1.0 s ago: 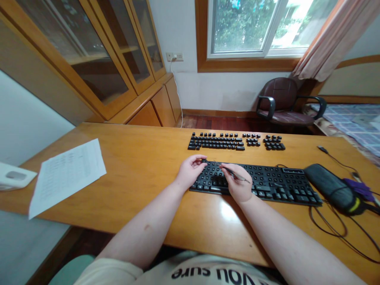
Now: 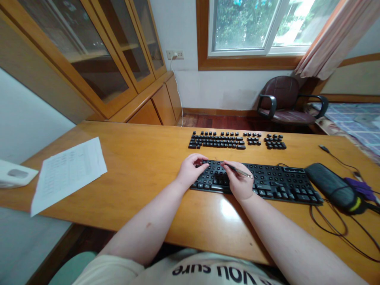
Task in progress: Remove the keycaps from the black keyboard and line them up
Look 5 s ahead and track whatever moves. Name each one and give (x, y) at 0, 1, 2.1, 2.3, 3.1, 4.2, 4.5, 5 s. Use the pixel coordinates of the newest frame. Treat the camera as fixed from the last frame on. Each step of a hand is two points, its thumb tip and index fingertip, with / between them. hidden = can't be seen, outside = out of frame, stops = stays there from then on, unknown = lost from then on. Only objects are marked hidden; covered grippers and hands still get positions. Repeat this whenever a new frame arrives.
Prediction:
black keycap: (204, 162) (199, 135) (202, 149) stops
left hand: (208, 165)/(207, 160) (201, 137)/(202, 129) (203, 153)/(207, 148) (203, 153)/(206, 148) (205, 152)/(203, 150) (201, 152)/(205, 149) (203, 151)/(204, 149) (203, 149)/(204, 148)

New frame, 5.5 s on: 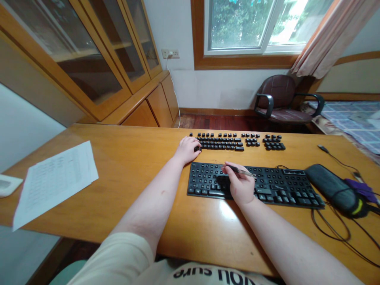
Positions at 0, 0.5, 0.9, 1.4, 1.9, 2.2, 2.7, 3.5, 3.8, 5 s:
keycap puller with black handle: (237, 170) (237, 170) (237, 168) (221, 168) (213, 182) (215, 178) (222, 168) (227, 170) (227, 171) (230, 184)
left hand: (200, 151)/(201, 149) (199, 151)/(200, 149) (197, 137)/(198, 132) (213, 191)/(212, 180) (213, 190)/(211, 187) (213, 187)/(212, 186) (217, 187)/(216, 182) (215, 179)/(218, 174) (216, 179)/(219, 172) (211, 170)/(206, 171)
right hand: (227, 169)/(226, 164) (227, 169)/(226, 164) (226, 168)/(227, 161) (216, 173)/(219, 177) (211, 185)/(212, 187) (212, 182)/(214, 183) (217, 173)/(217, 179) (220, 173)/(215, 174) (221, 173)/(216, 175) (218, 186)/(213, 186)

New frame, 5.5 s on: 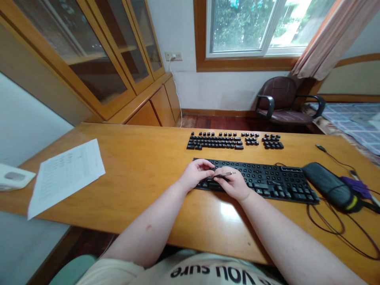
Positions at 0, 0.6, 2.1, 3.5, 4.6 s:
keycap puller with black handle: (222, 176) (224, 172) (227, 170) (227, 171) (227, 166)
black keycap: (213, 168) (210, 164) (202, 149) stops
left hand: (215, 174)/(213, 167) (211, 167)/(210, 161) (205, 153)/(206, 150) (205, 150)/(204, 148) (220, 186)/(219, 178)
right hand: (216, 178)/(213, 179) (218, 175)/(214, 175) (220, 172)/(216, 175) (219, 172)/(215, 173) (224, 170)/(224, 177)

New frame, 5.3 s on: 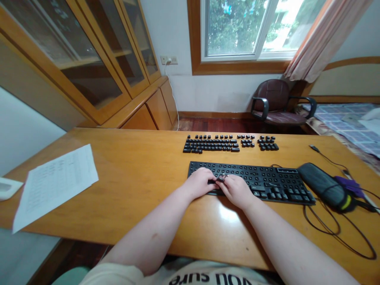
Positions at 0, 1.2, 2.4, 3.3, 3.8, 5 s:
keycap puller with black handle: (220, 179) (230, 173) (234, 172) (237, 177) stops
black keycap: hidden (217, 176) (218, 177) (206, 160) (206, 149) (204, 150)
left hand: (219, 187)/(217, 184) (218, 180)/(222, 175) (217, 178)/(220, 177) (209, 164)/(207, 157) (207, 152)/(210, 149) (205, 153)/(205, 152)
right hand: (219, 182)/(218, 185) (224, 176)/(218, 175) (227, 175)/(221, 178) stops

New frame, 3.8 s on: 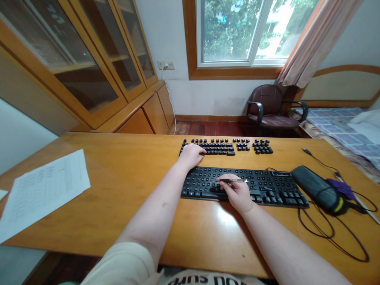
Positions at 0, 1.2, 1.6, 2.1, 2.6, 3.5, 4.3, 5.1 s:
keycap puller with black handle: (230, 180) (231, 181) (231, 181) (234, 169) (225, 172) (215, 188) (228, 177) (228, 185)
left hand: (203, 157)/(206, 153) (201, 158)/(201, 156) (201, 157)/(201, 155) (218, 172)/(217, 172) (218, 194)/(216, 185) (214, 194)/(215, 192) (216, 190)/(220, 183) (218, 191)/(220, 184)
right hand: (222, 182)/(218, 181) (222, 183)/(218, 181) (222, 182)/(218, 182) (231, 172)/(230, 178) (224, 177)/(222, 179) (214, 193)/(212, 191) (223, 182)/(220, 184) (223, 186)/(218, 187)

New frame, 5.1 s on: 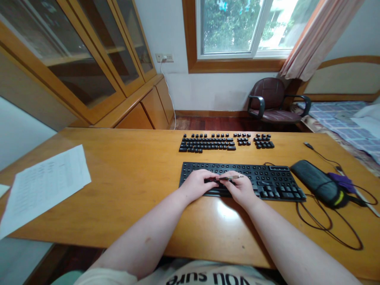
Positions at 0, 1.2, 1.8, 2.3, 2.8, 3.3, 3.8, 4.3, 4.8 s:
black keycap: (216, 180) (211, 172) (207, 152) (206, 155) (205, 155) (204, 152) stops
left hand: (218, 185)/(221, 178) (212, 174)/(211, 170) (209, 154)/(207, 148) (205, 159)/(206, 156) (205, 158)/(205, 158) (204, 153)/(205, 154) (205, 153)/(206, 152) stops

